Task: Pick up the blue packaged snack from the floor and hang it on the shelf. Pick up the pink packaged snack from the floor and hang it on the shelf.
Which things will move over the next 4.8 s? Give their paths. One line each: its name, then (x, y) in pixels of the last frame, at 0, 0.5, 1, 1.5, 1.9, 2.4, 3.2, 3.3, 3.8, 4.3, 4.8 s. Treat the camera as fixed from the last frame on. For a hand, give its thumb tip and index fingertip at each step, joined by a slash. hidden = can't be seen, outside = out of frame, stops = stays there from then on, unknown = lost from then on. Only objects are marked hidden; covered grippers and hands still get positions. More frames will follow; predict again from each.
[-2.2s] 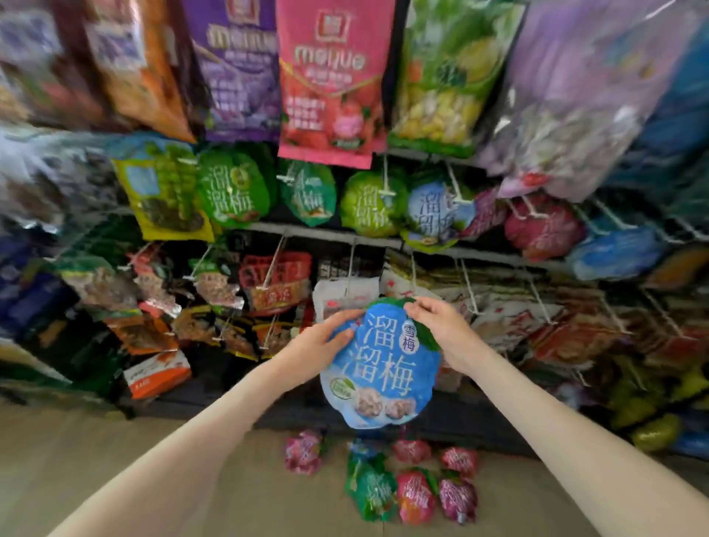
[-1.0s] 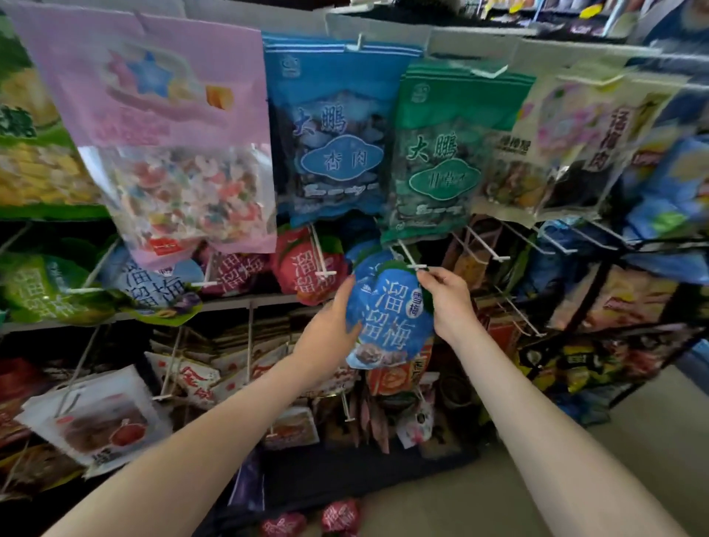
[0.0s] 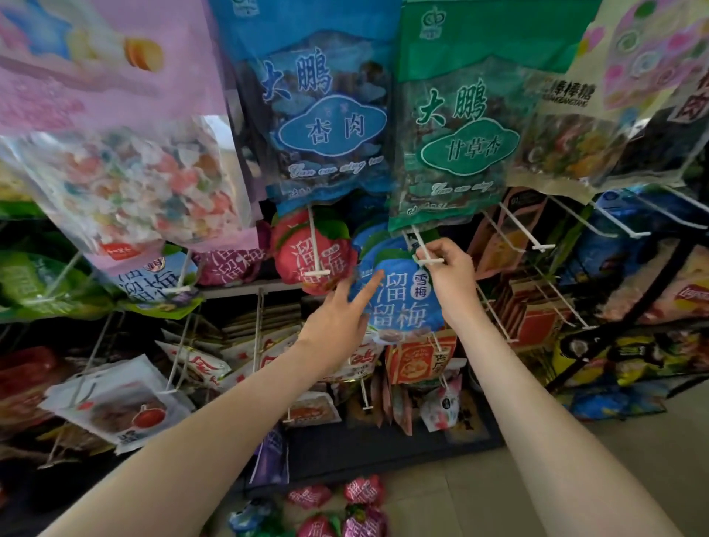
bright blue plum snack pouch: (399, 297) (393, 270) hidden hidden hidden hidden (399, 278) stops
magenta plum snack pouch: (363, 523) (363, 523) (363, 523) (363, 523) outside outside outside outside (173, 447) (205, 401) (193, 359)
left hand: (371, 312)/(379, 265) (369, 315)/(382, 272) (283, 531)/(294, 505) outside outside outside/(322, 535) (102, 499)/(119, 490) (63, 480)/(93, 480) (131, 367)/(146, 382) (149, 332)/(163, 332) (123, 300)/(146, 320)
right hand: (420, 248)/(417, 256) (386, 297)/(411, 265) (332, 515)/(337, 480) outside/(368, 513) outside/(374, 530) outside (120, 493)/(128, 506) (90, 481)/(101, 504) (181, 368)/(179, 383) (212, 324)/(212, 328) (186, 286)/(187, 291)

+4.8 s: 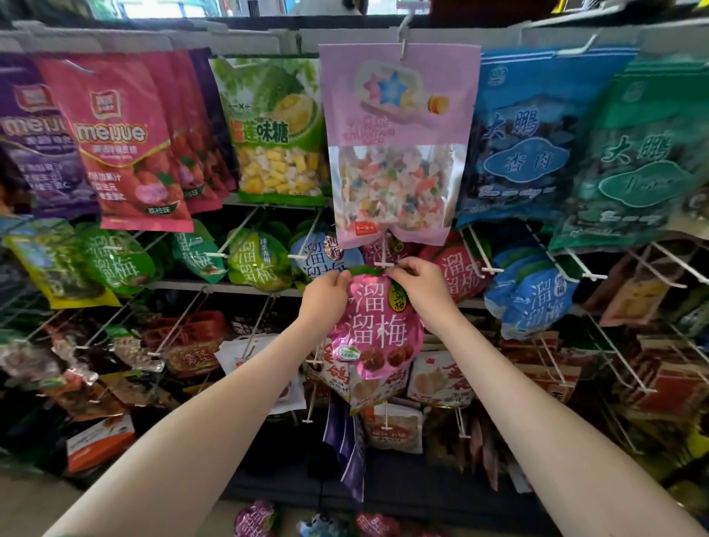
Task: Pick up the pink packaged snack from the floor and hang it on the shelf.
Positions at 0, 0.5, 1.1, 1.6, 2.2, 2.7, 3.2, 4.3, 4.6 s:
magenta plum snack pouch: (377, 324) (361, 308) (371, 274) (374, 257) hidden hidden hidden (383, 268) (383, 268)
pink plum snack pouch: outside outside outside outside outside outside outside (347, 485) (406, 440)
left hand: (345, 268)/(350, 287) (343, 260)/(344, 278) (367, 283)/(371, 260) (378, 302)/(377, 269) (350, 509)/(350, 483) outside outside (337, 419)/(344, 420) (411, 370)/(419, 379)
right hand: (386, 266)/(384, 271) (386, 270)/(384, 268) (374, 280)/(398, 261) (383, 293)/(404, 263) (380, 520)/(388, 492) outside outside (360, 403)/(356, 414) (431, 369)/(424, 382)

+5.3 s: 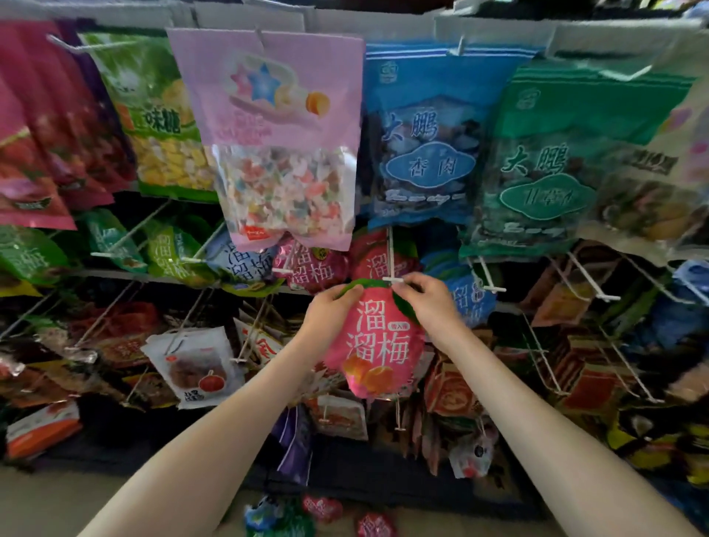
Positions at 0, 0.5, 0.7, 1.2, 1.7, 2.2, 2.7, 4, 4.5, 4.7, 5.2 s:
pink plum snack pouch: (379, 340) (374, 284) (373, 284) (379, 268) stops
pink plum snack pouch: (374, 526) (374, 526) (374, 526) (374, 526) (374, 526) (374, 526) outside (357, 365) (370, 328) stops
left hand: (362, 284)/(362, 287) (364, 282)/(342, 265) (367, 301)/(362, 282) (371, 375)/(369, 347) outside outside/(367, 517) outside (328, 321)/(317, 333) (341, 289)/(340, 303) (342, 290)/(339, 301) (342, 294)/(341, 298)
right hand: (392, 278)/(392, 284) (392, 283)/(409, 265) (390, 288)/(400, 263) (378, 395)/(378, 366) outside outside outside (382, 304)/(380, 309) (392, 269)/(387, 272) (389, 277)/(386, 283) (395, 279)/(391, 279)

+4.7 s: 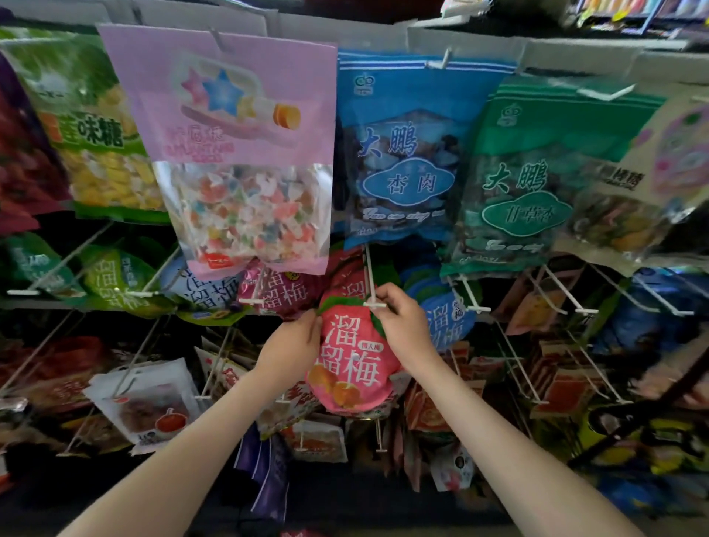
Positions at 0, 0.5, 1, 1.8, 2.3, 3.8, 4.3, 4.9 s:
pink plum snack pouch: (352, 354) (354, 358) (360, 326) (355, 305) stops
pink plum snack pouch: outside outside outside outside outside (284, 491) (402, 397) (361, 366)
left hand: (319, 316)/(316, 328) (320, 320)/(318, 323) (335, 322)/(333, 320) (248, 413)/(249, 414) outside (238, 433)/(246, 408) (389, 341)/(386, 343) (334, 318)/(334, 325)
right hand: (370, 300)/(368, 308) (376, 302)/(372, 302) (375, 289)/(390, 272) (299, 447)/(315, 396) outside/(312, 535) (260, 424)/(259, 439) (427, 340)/(426, 339) (372, 301)/(371, 311)

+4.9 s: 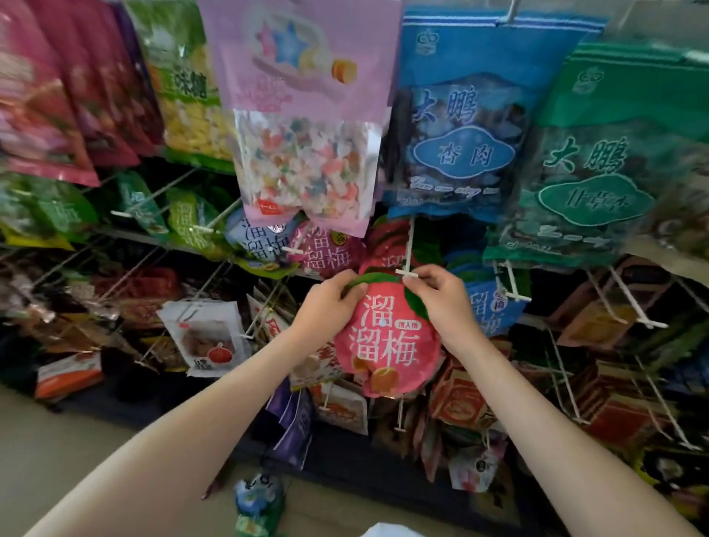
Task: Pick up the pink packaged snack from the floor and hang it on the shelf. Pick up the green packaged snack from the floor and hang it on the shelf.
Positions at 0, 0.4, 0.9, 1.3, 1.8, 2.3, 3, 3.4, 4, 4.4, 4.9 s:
pink plum snack pouch: (387, 335) (388, 322) (406, 308) hidden hidden hidden hidden (406, 309) stops
green plum snack pouch: (268, 533) (268, 533) (268, 533) (268, 533) (268, 533) outside (153, 489) (127, 431) (195, 355) (166, 338) (94, 299)
left hand: (365, 281)/(364, 288) (370, 271)/(364, 279) (359, 307)/(381, 285) (253, 407)/(256, 374) outside outside (140, 472)/(141, 463) (106, 385)/(122, 375) (183, 308)/(187, 306) (156, 292)/(159, 294) (78, 246)/(76, 255)
right hand: (404, 271)/(402, 280) (411, 263)/(406, 270) (380, 310)/(403, 279) (286, 394)/(301, 371) (263, 533)/(265, 511) outside (145, 459)/(138, 457) (135, 367)/(142, 372) (204, 295)/(200, 300) (178, 281)/(180, 285) (105, 242)/(109, 243)

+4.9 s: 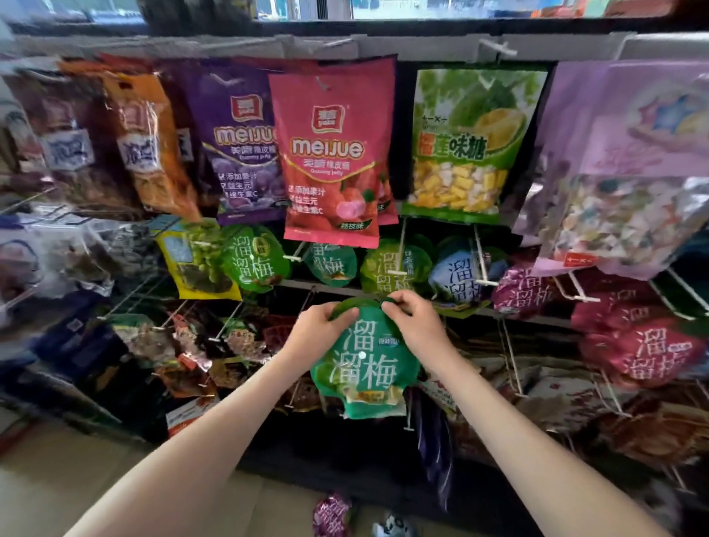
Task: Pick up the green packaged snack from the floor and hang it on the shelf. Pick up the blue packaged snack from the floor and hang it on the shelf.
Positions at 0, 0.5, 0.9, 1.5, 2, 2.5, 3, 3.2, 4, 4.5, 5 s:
green plum snack pouch: (364, 357) (310, 333) (289, 308) (309, 260) (315, 253) hidden hidden hidden (324, 261) stops
pale blue and green snack pouch: (394, 527) (394, 527) (394, 527) (394, 527) (394, 527) (394, 527) (389, 536) outside (380, 454) (550, 391) (494, 354)
left hand: (360, 307)/(359, 315) (293, 287)/(288, 292) (275, 263)/(269, 267) (303, 282)/(292, 248) (315, 284)/(307, 251) (318, 491)/(313, 470) outside outside (368, 418)/(356, 393) (545, 352)/(522, 327) (485, 316)/(453, 298)
right hand: (382, 301)/(382, 301) (318, 282)/(319, 286) (297, 258)/(298, 258) (320, 248)/(329, 236) (326, 274)/(324, 236) (347, 507)/(343, 482) outside/(387, 529) outside (399, 424)/(396, 421) (585, 350)/(577, 346) (515, 310)/(517, 311)

